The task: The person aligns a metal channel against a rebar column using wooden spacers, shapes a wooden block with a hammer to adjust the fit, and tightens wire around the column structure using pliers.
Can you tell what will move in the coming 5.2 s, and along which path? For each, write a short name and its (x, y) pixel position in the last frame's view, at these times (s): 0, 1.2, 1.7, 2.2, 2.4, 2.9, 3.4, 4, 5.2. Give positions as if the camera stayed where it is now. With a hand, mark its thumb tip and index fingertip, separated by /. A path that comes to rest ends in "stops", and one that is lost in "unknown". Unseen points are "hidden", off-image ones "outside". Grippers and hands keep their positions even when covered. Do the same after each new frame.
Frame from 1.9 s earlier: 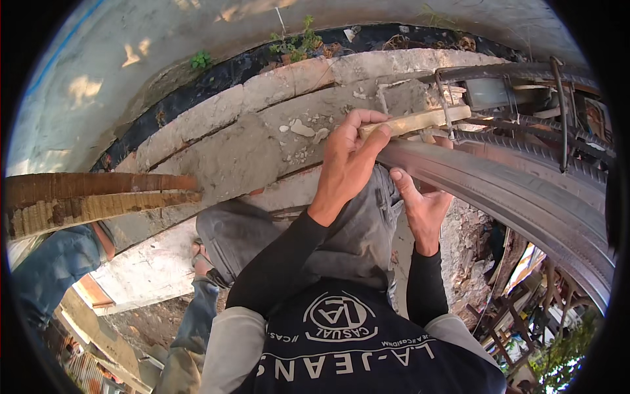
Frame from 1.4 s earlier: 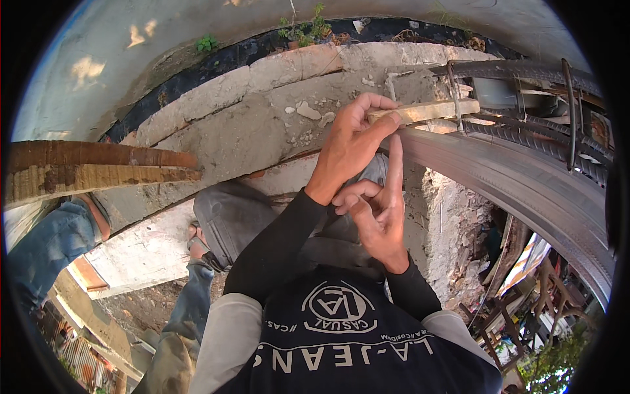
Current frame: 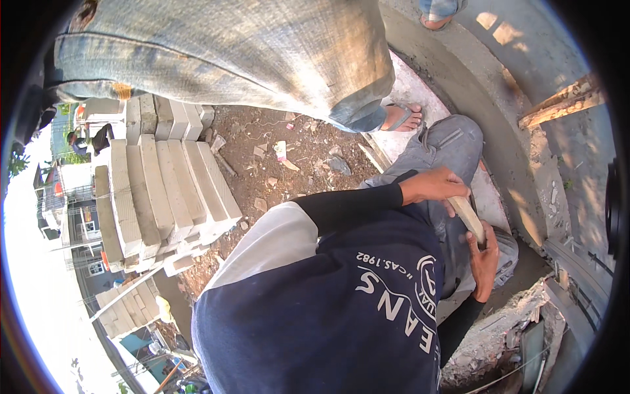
pale wooden stick: (467, 217) (482, 186) (480, 189) (482, 188) (496, 180) (499, 122) (515, 134) (345, 306) (153, 106)
right hand: (470, 235)/(480, 225) (485, 202)/(492, 199) (478, 201)/(488, 196) (478, 200)/(487, 196) (492, 196)/(499, 194) (511, 138)/(516, 123) (520, 149)/(533, 136) (320, 328)/(343, 293) (251, 51)/(272, 47)

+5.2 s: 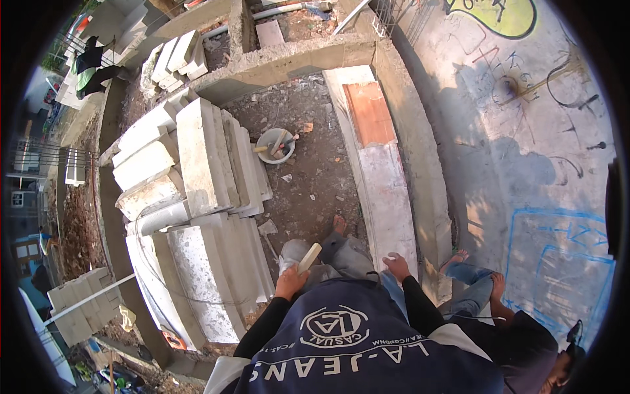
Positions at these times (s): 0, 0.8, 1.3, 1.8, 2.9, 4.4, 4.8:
pale wooden stick: (308, 260) (297, 189) (298, 191) (298, 192) (301, 191) (291, 187) (278, 184)
square plywood scrap: (306, 127) (306, 127) (306, 127) (306, 127) (308, 129) (304, 129) (358, 194)
red-handled hammer: (287, 143) (287, 143) (287, 143) (287, 143) (287, 143) (299, 118) (363, 182)
left hand: (308, 272)/(298, 268) (295, 197)/(285, 196) (294, 197)/(287, 195) (291, 197)/(287, 194) (296, 197)/(291, 193) (288, 196)/(281, 194) (276, 195)/(269, 189)
right hand: (383, 260)/(389, 256) (361, 169)/(367, 168) (324, 143)/(327, 140) (312, 131)/(312, 127) (313, 132)/(313, 136) (309, 134)/(308, 139) (363, 197)/(358, 200)

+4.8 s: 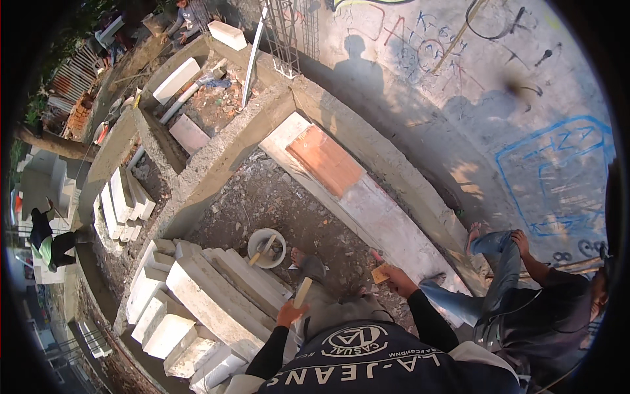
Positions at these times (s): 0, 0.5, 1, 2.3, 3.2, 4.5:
pale wooden stick: (301, 295) (360, 294) (391, 303) (452, 355) (458, 352) (472, 297)
square plywood scrap: (380, 274) (418, 344) (410, 378) (438, 393) (469, 349) (474, 310)
red-handled hammer: (377, 259) (413, 337) hidden hidden hidden (481, 326)
left hand: (307, 305)/(296, 302) (351, 314)/(348, 301) (378, 312)/(379, 304) (447, 365)/(442, 360) (456, 361)/(452, 360) (471, 304)/(470, 299)
right hand: (383, 269)/(380, 273) (419, 345)/(414, 345) (410, 380)/(405, 380) (435, 392)/outside (466, 348)/(460, 348) (470, 332)/(471, 328)

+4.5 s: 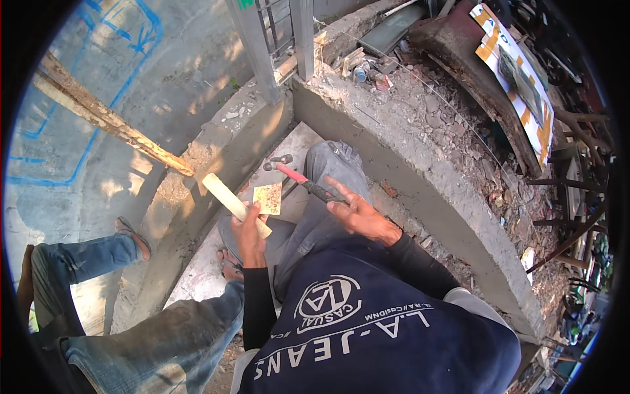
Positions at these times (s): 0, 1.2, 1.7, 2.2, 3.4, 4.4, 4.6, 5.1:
pale wooden stick: (236, 205) (388, 120) (385, 117) (373, 133) (320, 153) (310, 163) (312, 161) (313, 156)
square plywood scrap: (267, 199) (397, 144) (400, 144) (398, 143) (395, 139) stops
thin plywood shim: hidden hidden hidden hidden (332, 169) (317, 180) stops
red-handled hammer: (306, 182) (421, 161) (428, 158) (444, 185) (453, 194) stops
left hand: (257, 203)/(248, 202) (387, 138)/(379, 127) (388, 139)/(380, 131) (390, 153)/(379, 153) (317, 163)/(327, 157) (319, 193)/(309, 174) (317, 194)/(310, 176) (314, 193)/(304, 173)
right hand: (334, 209)/(333, 185) (430, 179)/(435, 180) (438, 180)/(442, 179) (447, 194)/(458, 182) (336, 167)/(334, 156) (322, 178)/(318, 165) (322, 177)/(318, 165) (315, 177)/(316, 165)

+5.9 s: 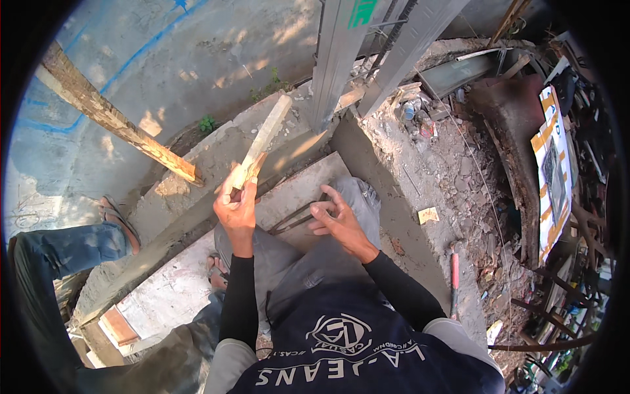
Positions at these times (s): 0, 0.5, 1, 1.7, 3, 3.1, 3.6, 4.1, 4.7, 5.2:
pale wooden stick: (261, 143) (312, 104) (331, 88) (335, 86) (316, 86) (316, 87) (330, 89) (331, 85) (333, 89) (329, 93)
thin plywood shim: (256, 167) (301, 122) (320, 104) (329, 102) (321, 100) (321, 101) (329, 103) (328, 100) (332, 103) (333, 105)
long silver metal channel: (337, 54) (337, 54) (330, 64) (335, 60) (316, 49) (315, 50) (320, 50) (338, 58) (356, 70) (352, 68)
left hand: (254, 179)/(242, 165) (293, 132)/(287, 116) (314, 113)/(310, 95) (324, 117)/(320, 99) (310, 107)/(301, 92) (310, 108)/(300, 93) (316, 115)/(312, 99) (319, 109)/(312, 97) (322, 109)/(313, 101) (322, 113)/(313, 104)
right hand: (313, 211)/(322, 191) (359, 205)/(369, 196) (332, 142)/(344, 139) (337, 144)/(346, 134) (328, 126)/(340, 116) (327, 125)/(339, 115) (331, 129)/(340, 122) (349, 124)/(346, 118) (359, 125)/(359, 115) (356, 121)/(356, 117)

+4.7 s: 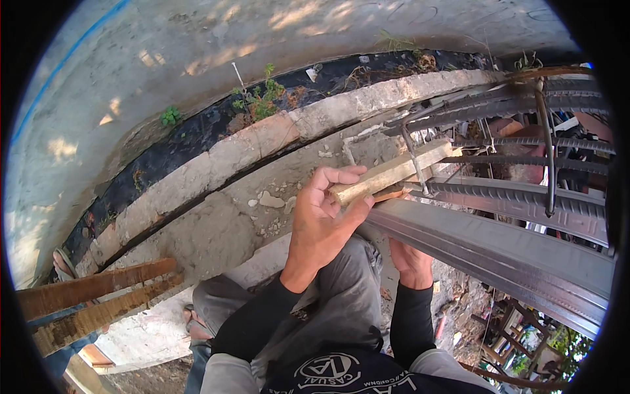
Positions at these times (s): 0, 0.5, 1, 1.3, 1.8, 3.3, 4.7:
pale wooden stick: (393, 171) (385, 174) (393, 174) (396, 174) (399, 174) (405, 174) (413, 166)
thin plywood shim: (388, 196) (388, 198) (388, 198) (384, 200) (384, 199) (376, 201) (374, 195)
long silver metal channel: (497, 256) (496, 260) (495, 259) (494, 259) (495, 259) (493, 241) hidden
left hand: (370, 201)/(357, 180) (369, 205)/(356, 185) (368, 205)/(360, 185) (363, 207)/(365, 185) (364, 206)/(373, 179) (377, 231)/(387, 173) (378, 226)/(380, 170)
right hand: (406, 220)/(401, 195) (401, 210)/(396, 194) (404, 203)/(398, 201) (402, 209)/(398, 197) (403, 210)/(401, 192) (401, 204)/(404, 188) (545, 289)/(532, 192)

